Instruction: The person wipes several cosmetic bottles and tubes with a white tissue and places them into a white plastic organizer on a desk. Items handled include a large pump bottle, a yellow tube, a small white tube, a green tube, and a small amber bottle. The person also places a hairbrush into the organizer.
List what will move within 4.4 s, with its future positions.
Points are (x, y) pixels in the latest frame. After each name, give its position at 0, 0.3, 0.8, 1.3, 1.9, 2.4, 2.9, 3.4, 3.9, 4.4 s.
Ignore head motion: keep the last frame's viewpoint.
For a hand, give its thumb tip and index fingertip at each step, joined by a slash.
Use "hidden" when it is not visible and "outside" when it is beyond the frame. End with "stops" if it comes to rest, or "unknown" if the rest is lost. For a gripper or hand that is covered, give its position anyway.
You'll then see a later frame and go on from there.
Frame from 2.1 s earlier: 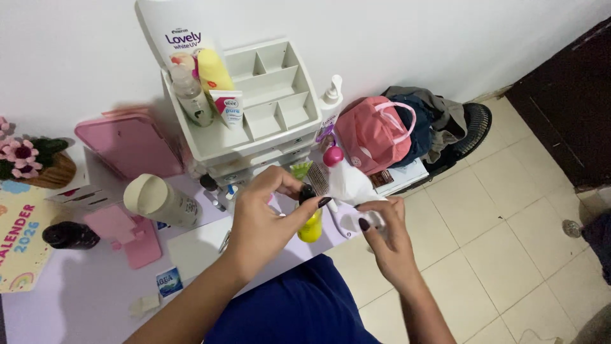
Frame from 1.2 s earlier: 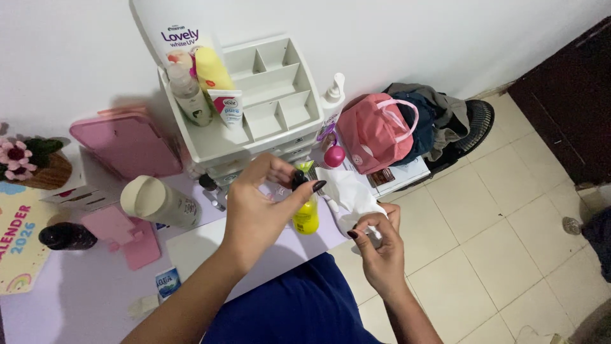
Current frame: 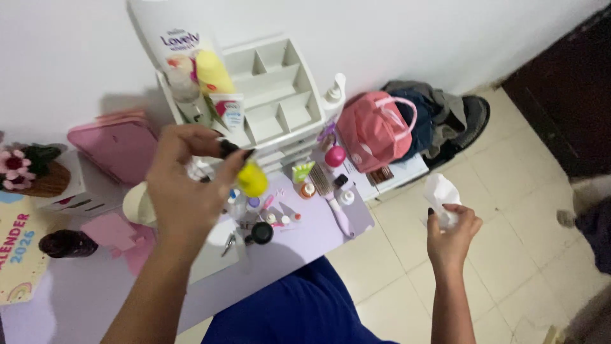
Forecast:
small yellow bottle with black cap: (246, 173) (198, 138) (211, 127) (217, 124) (210, 113) (209, 120) stops
white tissue: (441, 196) (432, 183) (374, 139) (353, 140) (373, 145) (365, 147) (348, 149) (357, 156) (336, 155) (334, 154)
left hand: (245, 155)/(215, 140) (183, 119)/(157, 103) (194, 123)/(194, 111) (207, 117)/(205, 97) (212, 118)/(195, 84) (219, 163)/(213, 153) (292, 191)/(299, 166) (252, 188)/(253, 184) (218, 203)/(219, 201) (247, 216)/(246, 191)
right hand: (436, 217)/(448, 209) (440, 201)/(443, 193) (389, 157)/(390, 149) (371, 151)/(370, 148) (392, 155)/(390, 152) (387, 146)/(387, 145) (373, 149)/(368, 145) (382, 157)/(376, 153) (361, 153)/(354, 149) (347, 163)/(349, 146)

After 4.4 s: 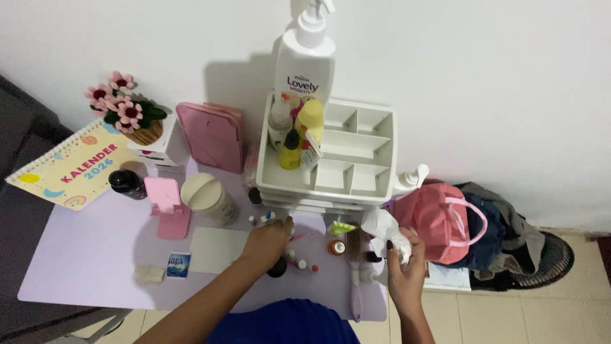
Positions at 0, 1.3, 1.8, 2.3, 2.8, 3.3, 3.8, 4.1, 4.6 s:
white tissue: (385, 232) (337, 280) (344, 275) (337, 277) (325, 233) (314, 230) (340, 226) (393, 250) (391, 257)
white bottle with purple cap: hidden (283, 213) (269, 149) (271, 151) stops
clear pump bottle with blue nozzle: (268, 219) (268, 219) (268, 219) (268, 219) (268, 219) (269, 229) (292, 240) (329, 263) (357, 289)
left hand: (277, 242)/(287, 219) (285, 219)/(280, 211) (284, 151)/(262, 147) (279, 163)/(260, 136) (271, 236)/(263, 209) (271, 232)/(267, 216) (298, 246)/(299, 224) (331, 269)/(339, 242) (367, 275)/(375, 256)
right hand: (394, 247)/(403, 232) (329, 272)/(321, 278) (339, 257)/(335, 264) (354, 247)/(330, 249) (341, 244)/(330, 238) (331, 236)/(322, 225) (356, 231)/(352, 225) (420, 238)/(403, 236) (382, 269)/(393, 270)

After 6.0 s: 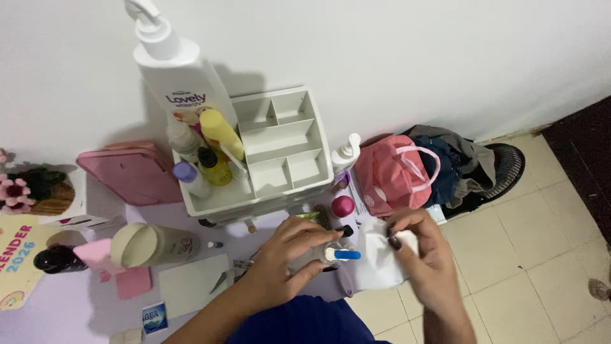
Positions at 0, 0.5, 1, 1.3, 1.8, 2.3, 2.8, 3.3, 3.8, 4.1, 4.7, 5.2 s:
white tissue: (384, 258) (359, 273) (358, 272) (356, 270) (362, 268) (350, 243) (360, 242) (367, 235) (369, 235) (366, 239) (351, 244) (333, 267)
clear pump bottle with blue nozzle: (315, 258) (338, 255) (338, 255) (339, 259) (325, 269) (327, 271) (295, 244) (223, 190) (225, 181) (235, 180) (231, 177) (226, 183)
left hand: (325, 264)/(339, 235) (340, 261)/(356, 234) (339, 259)/(353, 234) (342, 261)/(348, 245) (344, 275)/(340, 256) (329, 259)/(327, 242) (291, 243)/(290, 216) (228, 194)/(226, 163) (221, 187)/(220, 156) (227, 187)/(227, 158) (226, 185)/(223, 153) (218, 262)/(218, 253)
right hand: (392, 242)/(391, 233) (364, 259)/(357, 255) (363, 250)/(353, 255) (358, 248)/(353, 257) (372, 259)/(357, 255) (353, 253)/(350, 246) (364, 241)/(363, 243) (368, 238)/(370, 233) (372, 239)/(372, 234) (369, 241)/(368, 235) (354, 245)/(353, 239) (344, 240)/(332, 242)

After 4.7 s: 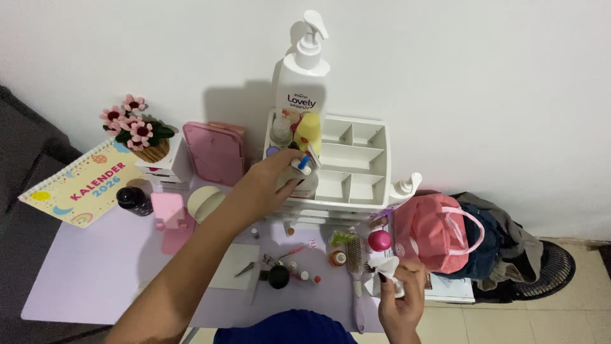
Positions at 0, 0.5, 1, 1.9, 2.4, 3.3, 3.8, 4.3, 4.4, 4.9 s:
white tissue: (384, 275) (357, 294) (325, 290) stops
small bottle with gold-brown cap: (290, 230) (290, 230) (290, 230) (290, 230) (290, 230) (255, 213) (262, 195) (271, 191) stops
left hand: (295, 183)/(302, 157) (264, 248)/(268, 240) (274, 273)/(276, 263) (281, 249)/(276, 254) (263, 264)/(267, 252) (251, 218)/(250, 214) (263, 196)/(258, 184) (251, 233)/(256, 221) (254, 260)/(256, 256) (263, 269)/(269, 255)
right hand: (388, 276)/(387, 271) (376, 270)/(363, 269) (320, 295)/(328, 269) (339, 298)/(347, 284) (326, 290)/(332, 276) (323, 277)/(329, 263) (325, 282)/(332, 265) (328, 277)/(331, 264) (330, 274)/(332, 267) (335, 273)/(331, 268)

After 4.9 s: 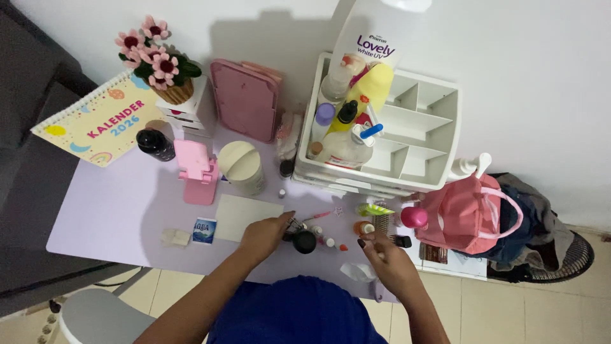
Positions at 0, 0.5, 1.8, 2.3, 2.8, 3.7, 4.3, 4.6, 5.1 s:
metal eyelash curler and pink beauty tools: (302, 223) (296, 209) (289, 58) (312, 42) (315, 49) stops
left hand: (286, 227)/(292, 214) (278, 220)/(284, 215) (285, 55)/(279, 64) (317, 35)/(311, 47) (299, 42)/(306, 46) (314, 250)/(310, 234) (321, 239)/(320, 230) (345, 75)/(338, 25) (401, 52)/outside
right hand: (366, 244)/(360, 238) (366, 244)/(361, 238) (360, 215)/(358, 213) (362, 214)/(359, 211) (362, 215)/(360, 213) (396, 233)/(391, 232) (388, 263)/(382, 266) stops

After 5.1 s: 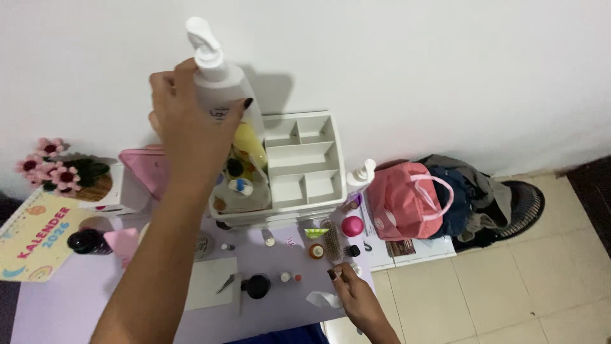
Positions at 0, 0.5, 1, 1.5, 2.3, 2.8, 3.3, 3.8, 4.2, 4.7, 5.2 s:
white tissue: (324, 299) (324, 299) (324, 299) (324, 299) (287, 288) (289, 322) (318, 288) (339, 264) (342, 256) (346, 258) (393, 254)
black roll-on deodorant bottle: (258, 286) (258, 286) (258, 286) (261, 279) (269, 271) (297, 291) (332, 251) (289, 122) (287, 134) (280, 124) (273, 115)
left hand: (241, 105)/(199, 67) (231, 106)/(189, 62) (221, 211)/(210, 178) (252, 293)/(252, 266) (256, 283)/(258, 250) (280, 301)/(292, 266) (341, 263)/(329, 234) (270, 134)/(298, 106) (280, 124)/(293, 115) (289, 126)/(295, 110) (303, 230)/(315, 222)
right hand: (334, 275)/(332, 279) (333, 268)/(328, 268) (329, 267)/(327, 267) (327, 261)/(327, 252) (286, 254)/(267, 253) (306, 265)/(291, 266) (352, 232)/(324, 239) (359, 241)/(345, 250) (370, 230)/(342, 243) (383, 242)/(354, 242) (387, 281)/(399, 259)

